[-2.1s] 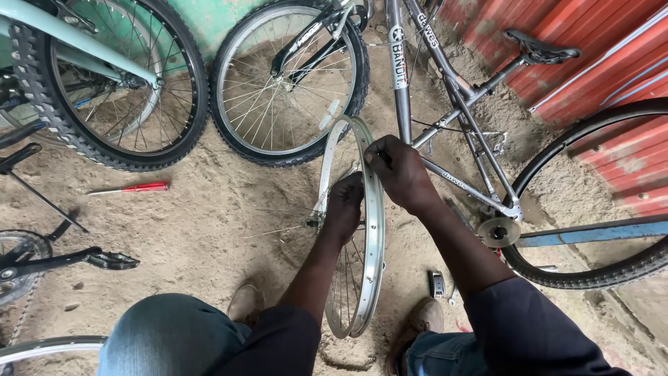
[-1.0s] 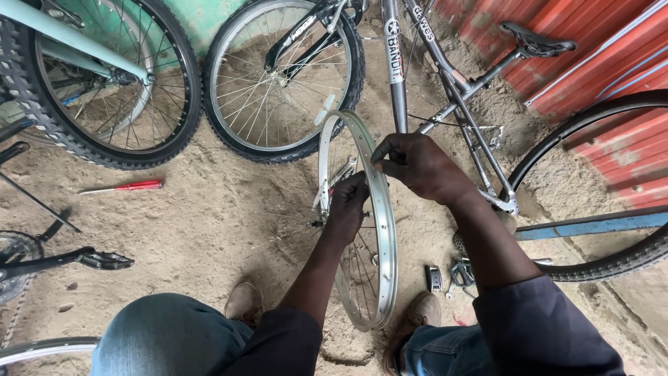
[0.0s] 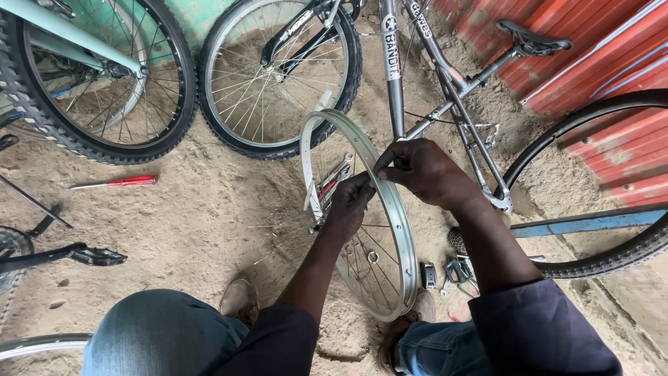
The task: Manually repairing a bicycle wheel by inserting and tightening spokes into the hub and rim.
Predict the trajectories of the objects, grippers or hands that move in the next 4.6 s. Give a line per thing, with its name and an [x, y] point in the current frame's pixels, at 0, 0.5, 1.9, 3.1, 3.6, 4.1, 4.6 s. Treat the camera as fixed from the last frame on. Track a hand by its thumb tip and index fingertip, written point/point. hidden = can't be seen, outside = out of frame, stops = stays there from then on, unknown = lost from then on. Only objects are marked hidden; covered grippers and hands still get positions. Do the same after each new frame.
left hand: [373, 187]/[382, 183] [371, 184]/[381, 180] [364, 185]/[373, 176] [367, 185]/[375, 178] [367, 186]/[374, 181] [360, 175]/[373, 165] [371, 179]/[381, 167]

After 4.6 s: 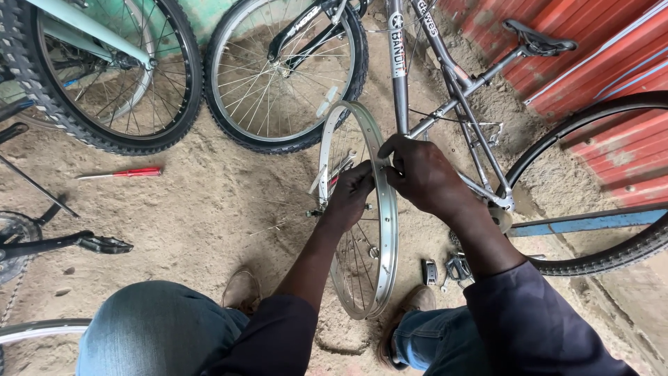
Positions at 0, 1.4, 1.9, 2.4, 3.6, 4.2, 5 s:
silver spoked bicycle wheel without tire: [357, 211] [355, 214] [358, 215] [362, 224] [383, 144] [377, 156] [376, 179]
left hand: [376, 176]/[387, 165] [375, 177]/[375, 176] [362, 169]/[373, 170] [364, 137]/[363, 144] [356, 139]/[344, 129] [362, 173]/[340, 172] [367, 164]/[351, 178]
right hand: [391, 172]/[382, 160] [385, 164]/[383, 157] [382, 176]/[386, 173] [392, 180]/[383, 165] [479, 88]/[508, 96] [442, 103]/[475, 102] [376, 136]/[396, 132]

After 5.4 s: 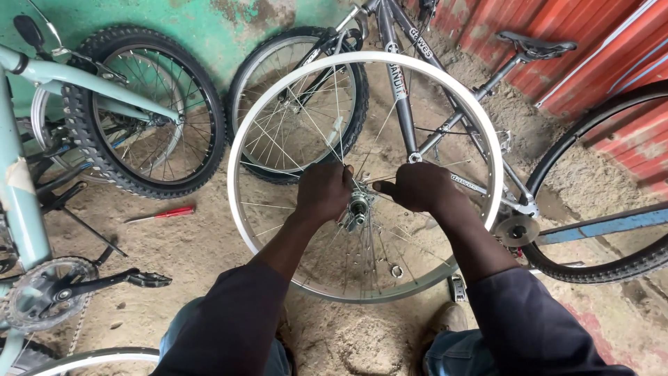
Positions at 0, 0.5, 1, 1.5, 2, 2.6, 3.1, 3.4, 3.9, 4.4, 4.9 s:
silver spoked bicycle wheel without tire: [363, 186] [384, 197] [381, 187] [380, 186] [378, 183] [389, 199] [401, 185] [396, 180] [400, 182] [393, 183] [387, 178]
left hand: [348, 169]/[337, 184] [364, 178]/[355, 196] [357, 169]/[348, 189] [351, 157]/[348, 180] [348, 159]/[343, 181] [361, 173]/[355, 196] [366, 159]/[359, 183] [367, 163]/[357, 182] [367, 168]/[353, 192] [362, 165]/[350, 190] [360, 163]/[359, 186]
right hand: [378, 187]/[405, 199] [366, 160]/[361, 159] [364, 166]/[369, 178] [378, 149]/[375, 163] [381, 170]/[399, 176] [360, 164]/[356, 165] [368, 141]/[367, 160] [375, 142]/[376, 162] [365, 148]/[368, 150] [361, 144]/[366, 154] [389, 116]/[367, 145]

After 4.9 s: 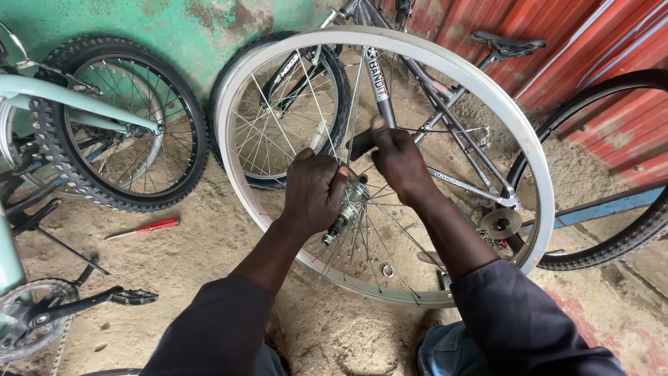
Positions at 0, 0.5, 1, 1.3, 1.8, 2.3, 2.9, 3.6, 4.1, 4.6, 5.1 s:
silver spoked bicycle wheel without tire: [374, 178] [373, 177] [372, 174] [379, 185] [363, 172] [333, 167] [373, 188] [345, 180] [347, 182] [348, 183] [328, 175]
left hand: [347, 163]/[347, 187] [346, 163]/[343, 186] [345, 160]/[349, 184] [358, 175]/[343, 196] [337, 157]/[326, 184] [304, 146]/[305, 175] [353, 174]/[337, 196] [323, 158]/[317, 184] [334, 161]/[324, 186] [335, 165]/[323, 183] [316, 158]/[307, 178]
right hand: [373, 115]/[353, 145] [361, 177]/[358, 178] [356, 165]/[354, 166] [354, 151]/[369, 141] [370, 145]/[374, 141] [354, 194]/[344, 160] [345, 151]/[340, 152] [347, 187]/[345, 187] [350, 193]/[352, 192] [354, 201]/[358, 196] [379, 184]/[381, 186]

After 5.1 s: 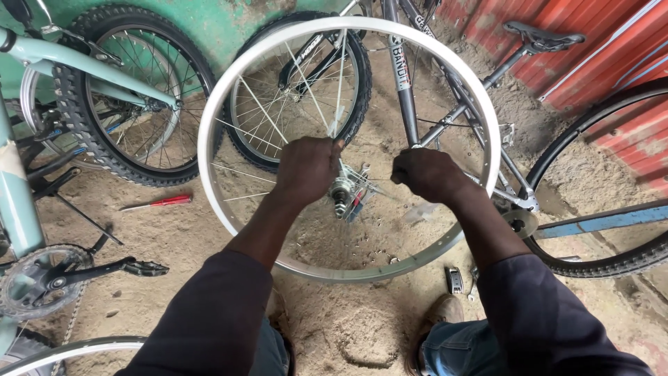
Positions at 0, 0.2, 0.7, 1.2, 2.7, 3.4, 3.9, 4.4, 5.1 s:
silver spoked bicycle wheel without tire: [347, 163] [339, 166] [352, 161] [359, 158] [359, 156] [351, 162] [354, 164] [367, 149] [375, 172]
left hand: [337, 145]/[326, 165] [333, 141]/[322, 164] [345, 142]/[333, 167] [341, 148]/[335, 165] [347, 163]/[332, 184] [345, 163]/[330, 176] [347, 164]/[331, 171] [343, 159]/[329, 156] [364, 170]/[363, 172]
right hand: [397, 175]/[398, 178] [396, 176]/[395, 173] [358, 173]/[360, 186] [367, 166]/[369, 174] [388, 159]/[379, 166] [401, 137]/[387, 143] [399, 136]/[385, 135] [411, 132]/[398, 131] [406, 128]/[387, 130]

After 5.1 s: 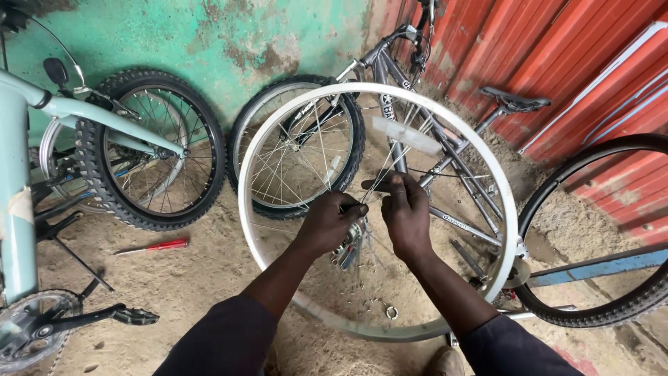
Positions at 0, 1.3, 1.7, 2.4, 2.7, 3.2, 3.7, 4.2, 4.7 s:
silver spoked bicycle wheel without tire: [371, 214] [347, 223] [357, 231] [339, 234] [328, 231] [318, 219] [327, 230] [333, 239] [307, 218]
left hand: [361, 212]/[359, 214] [350, 208]/[350, 214] [351, 210]/[353, 219] [346, 223]/[350, 226] [345, 225]/[349, 221] [343, 214]/[349, 212] [341, 211]/[340, 210] [351, 210]/[340, 217] [340, 203]/[331, 205]
right hand: [398, 176]/[380, 177] [367, 191]/[357, 196] [372, 189]/[368, 191] [371, 209]/[375, 207] [388, 179]/[384, 202] [398, 176]/[387, 196] [395, 175]/[387, 185] [363, 192]/[359, 209] [369, 198]/[362, 214]

